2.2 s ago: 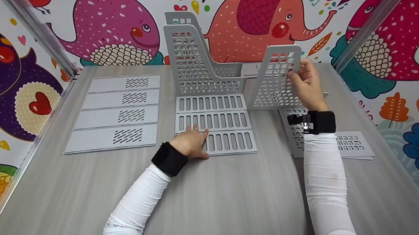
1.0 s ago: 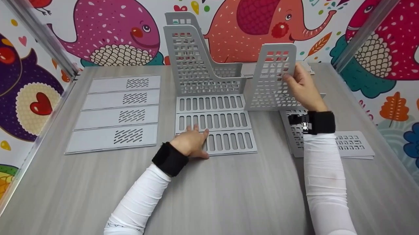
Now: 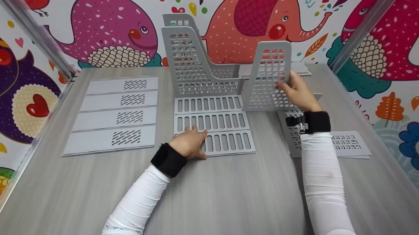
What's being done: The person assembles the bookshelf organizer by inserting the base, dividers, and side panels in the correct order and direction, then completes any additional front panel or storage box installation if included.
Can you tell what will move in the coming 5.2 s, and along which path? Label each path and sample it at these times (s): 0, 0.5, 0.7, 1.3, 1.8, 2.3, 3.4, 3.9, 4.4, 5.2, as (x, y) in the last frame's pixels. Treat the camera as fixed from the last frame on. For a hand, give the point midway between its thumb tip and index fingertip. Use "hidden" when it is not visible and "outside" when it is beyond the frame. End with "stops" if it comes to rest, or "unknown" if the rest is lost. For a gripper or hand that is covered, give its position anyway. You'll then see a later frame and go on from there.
gray lattice divider: (269, 83) (269, 83) (262, 85) (256, 84) (249, 83) (236, 82) (230, 82) (225, 83) (211, 85) (213, 83)
right hand: (276, 79) (274, 79) (268, 81) (278, 89) (281, 104) (271, 105) (261, 105) (258, 107) (246, 111) (252, 117)

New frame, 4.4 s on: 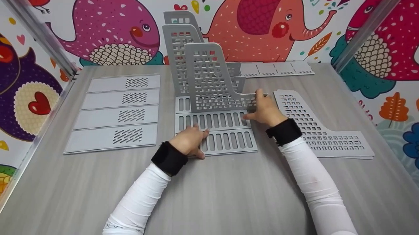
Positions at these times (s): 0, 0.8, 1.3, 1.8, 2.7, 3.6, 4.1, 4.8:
gray lattice side panel: (196, 34) (196, 34) (196, 34) (196, 34) (196, 34) (196, 34) (196, 34) (200, 43)
gray lattice divider: (182, 65) (182, 65) (182, 65) (182, 65) (182, 65) (182, 65) (182, 65) (190, 40)
gray lattice divider: (213, 84) (216, 81) (215, 81) (201, 84) (200, 85) (197, 85) stops
right hand: (248, 110) (254, 117) (252, 119) (247, 118) (245, 118) (244, 119) (246, 117) (247, 117)

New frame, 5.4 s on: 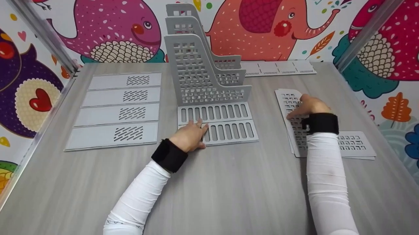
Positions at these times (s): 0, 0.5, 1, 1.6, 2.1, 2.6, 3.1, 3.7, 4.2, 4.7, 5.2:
gray lattice divider: (301, 132) (305, 132) (307, 131) (303, 110) (288, 89) (284, 89) (283, 89) (282, 88) (266, 90) (241, 91) (240, 88)
right hand: (293, 112) (300, 112) (302, 116) (304, 91) (292, 75) (287, 75) (279, 89) (279, 89) (264, 92) (243, 95) (278, 99)

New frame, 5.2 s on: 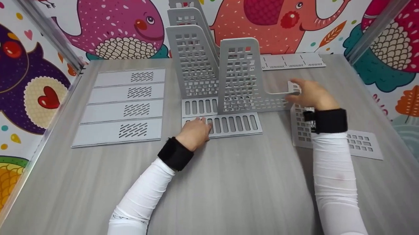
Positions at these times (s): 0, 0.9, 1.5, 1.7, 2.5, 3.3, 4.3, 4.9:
gray slotted base plate: (212, 102) (212, 102) (212, 102) (219, 123) (219, 119) stops
gray lattice divider: (200, 67) (200, 67) (200, 67) (196, 44) (197, 35) stops
gray lattice divider: (244, 84) (201, 88) (203, 90) (202, 90) (204, 83) stops
gray lattice side panel: (307, 131) (307, 131) (307, 131) (307, 131) (313, 127) (311, 127) (300, 114) (288, 94)
right hand: (285, 94) (252, 107) (259, 125) (259, 124) (310, 114) (310, 115) (294, 100) (293, 80)

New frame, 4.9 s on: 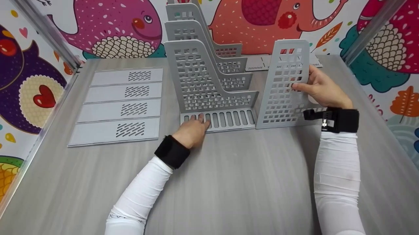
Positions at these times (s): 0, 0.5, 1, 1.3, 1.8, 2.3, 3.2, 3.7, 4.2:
gray lattice side panel: (286, 93) (288, 93) (279, 99) (256, 103) (244, 105) (238, 106) (239, 105) (211, 108) (209, 106)
left hand: (205, 130) (204, 130) (203, 130) (203, 129) (203, 128) (203, 128) (182, 129) (180, 128) (178, 129)
right hand: (290, 80) (292, 84) (282, 100) (260, 106) (247, 109) (240, 110) (261, 124) (228, 122) (241, 124)

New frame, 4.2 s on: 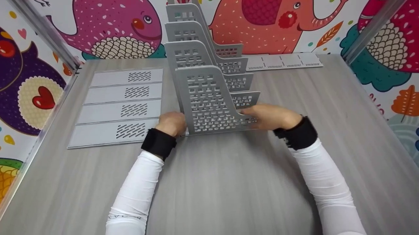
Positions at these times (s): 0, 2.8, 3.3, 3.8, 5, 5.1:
gray slotted base plate: (187, 131) (228, 103) (245, 94) (282, 92) (305, 94) (305, 95)
gray lattice side panel: (206, 28) (196, 26) (203, 36) (215, 45) (235, 61) (235, 61)
gray lattice divider: (194, 18) (190, 38) (202, 55) (219, 64) (240, 78) (240, 78)
gray lattice divider: (195, 36) (184, 56) (201, 74) (223, 85) (248, 97) (248, 96)
gray lattice divider: (196, 61) (182, 79) (200, 98) (230, 111) (258, 121) (258, 121)
gray lattice side panel: (210, 106) (184, 113) (201, 129) (239, 139) (273, 148) (273, 148)
right hand: (242, 125) (258, 99) (274, 85) (295, 78) (301, 56) (294, 55)

